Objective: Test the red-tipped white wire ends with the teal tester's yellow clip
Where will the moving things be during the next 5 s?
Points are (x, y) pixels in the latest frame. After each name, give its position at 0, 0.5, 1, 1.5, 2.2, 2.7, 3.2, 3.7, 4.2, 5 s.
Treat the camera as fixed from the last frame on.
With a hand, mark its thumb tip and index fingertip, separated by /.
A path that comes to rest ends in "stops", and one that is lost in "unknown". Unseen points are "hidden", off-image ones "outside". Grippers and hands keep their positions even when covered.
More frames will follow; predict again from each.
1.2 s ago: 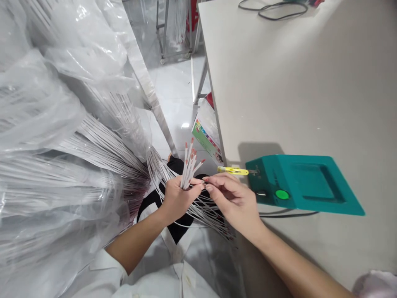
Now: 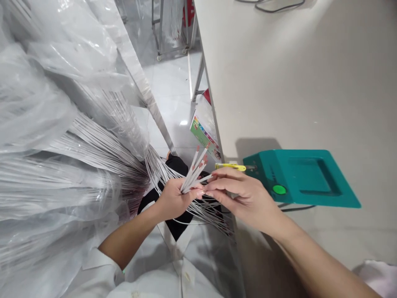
bundle of red-tipped white wires: (191, 177) (179, 169) (181, 174) (185, 178) (193, 179) (194, 159) (202, 158) (202, 159) (190, 160) (185, 170)
left hand: (203, 191)/(204, 197) (200, 183)/(200, 188) (202, 184)/(205, 191) (200, 184)/(202, 191) (203, 188)/(206, 193) (211, 170)/(211, 160) (220, 171)/(216, 157) (218, 172)/(215, 159) (211, 171)/(207, 167) (201, 183)/(204, 187)
right hand: (211, 189)/(204, 191) (202, 182)/(199, 183) (209, 183)/(201, 180) (214, 187)/(205, 184) (211, 189)/(211, 191) (245, 167)/(237, 165) (244, 162)/(243, 172) (235, 170)/(229, 154) (233, 174)/(224, 163) (210, 178)/(205, 174)

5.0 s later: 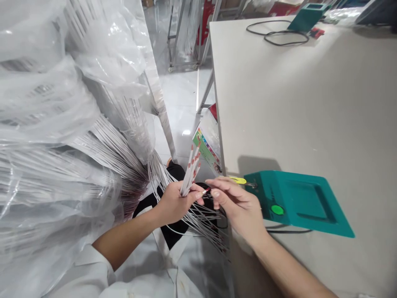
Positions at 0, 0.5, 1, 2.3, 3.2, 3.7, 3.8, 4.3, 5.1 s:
bundle of red-tipped white wires: (189, 178) (194, 180) (192, 181) (190, 182) (184, 179) (185, 180) (184, 180) (188, 186) (187, 186)
left hand: (203, 193)/(206, 197) (207, 200)/(207, 200) (207, 196)/(204, 207) (201, 192)/(204, 200) (206, 192)/(203, 204) (205, 191)/(204, 198) stops
right hand: (213, 189)/(209, 184) (209, 196)/(203, 190) (206, 191)/(206, 204) (208, 190)/(206, 195) (206, 194)/(203, 195) (207, 189)/(202, 190) (206, 190)/(203, 191) (207, 196)/(202, 191) (209, 192)/(203, 190)

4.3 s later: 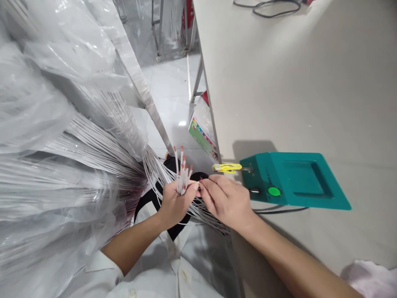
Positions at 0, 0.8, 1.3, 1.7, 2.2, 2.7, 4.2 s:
bundle of red-tipped white wires: (183, 180) (181, 179) (193, 187) (185, 181) (184, 175) (194, 161) (183, 165)
left hand: (197, 184)/(200, 194) (197, 184)/(201, 192) (189, 187)/(201, 185) (193, 185)/(199, 185) (197, 186)/(199, 186) (210, 173)/(211, 161) (204, 179)/(203, 180)
right hand: (203, 187)/(198, 183) (204, 184)/(198, 182) (202, 183)/(202, 190) (205, 180)/(200, 181) (214, 184)/(212, 183) (238, 168)/(231, 163) (215, 184)/(208, 176)

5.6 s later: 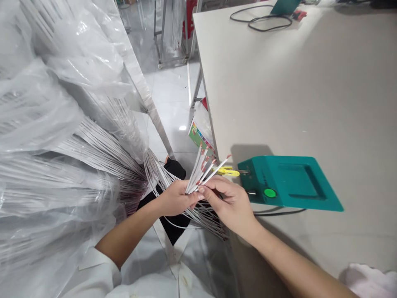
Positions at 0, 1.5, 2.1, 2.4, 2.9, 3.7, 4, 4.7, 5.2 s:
bundle of red-tipped white wires: (195, 177) (185, 175) (179, 177) (178, 178) (185, 179) (182, 175) (182, 175) (178, 174) (188, 182)
left hand: (205, 195)/(197, 205) (201, 184)/(203, 192) (200, 184)/(199, 191) (201, 186)/(199, 194) (199, 190)/(197, 202) (205, 187)/(203, 195) (205, 185)/(206, 190) (200, 181)/(201, 186) (200, 190)/(205, 195)
right hand: (202, 186)/(198, 191) (205, 181)/(202, 184) (205, 183)/(202, 185) (204, 185)/(201, 187) (203, 193)/(198, 187) (206, 183)/(202, 187) (212, 183)/(205, 184) (211, 184)/(204, 178) (205, 188)/(204, 191)

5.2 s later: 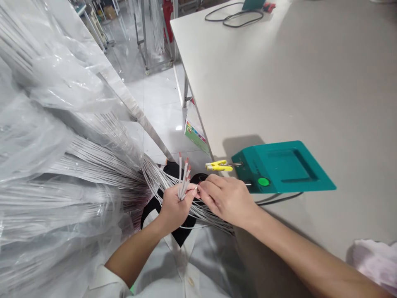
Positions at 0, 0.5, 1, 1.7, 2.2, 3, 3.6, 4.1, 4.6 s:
bundle of red-tipped white wires: (184, 184) (184, 188) (183, 183) (190, 165) (197, 164) (186, 168) (178, 171) (174, 175) (175, 177)
left hand: (196, 190)/(202, 194) (191, 191)/(198, 188) (197, 191)/(201, 195) (207, 175)/(205, 162) (210, 175)/(207, 163) (200, 176)/(199, 171) (196, 180)/(196, 180) (193, 183)/(192, 183) (193, 187)/(197, 195)
right hand: (200, 188)/(201, 191) (196, 186)/(200, 194) (203, 189)/(201, 190) (226, 164)/(231, 169) (226, 167)/(227, 164) (236, 159)/(227, 153) (281, 152)/(273, 147) (206, 188)/(196, 174) (193, 186)/(191, 184)

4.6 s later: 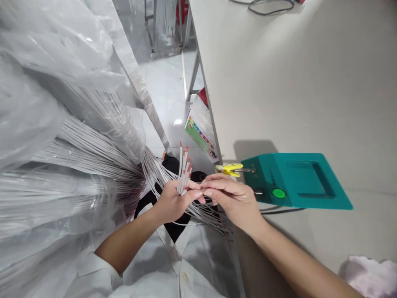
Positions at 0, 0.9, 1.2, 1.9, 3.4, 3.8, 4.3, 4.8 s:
bundle of red-tipped white wires: (183, 177) (199, 184) (196, 182) (187, 177) (190, 183) (178, 178) stops
left hand: (203, 191)/(206, 200) (210, 201)/(214, 189) (211, 199)/(210, 198) (200, 182)/(200, 178) (203, 198)/(204, 204) (203, 194)/(201, 198) (204, 195)/(204, 198) (204, 191)/(205, 200)
right hand: (205, 190)/(202, 188) (202, 200)/(197, 196) (204, 191)/(198, 197) (207, 189)/(198, 186) (209, 197)/(203, 200) (203, 195)/(200, 194) (209, 193)/(203, 195) (208, 191)/(201, 190)

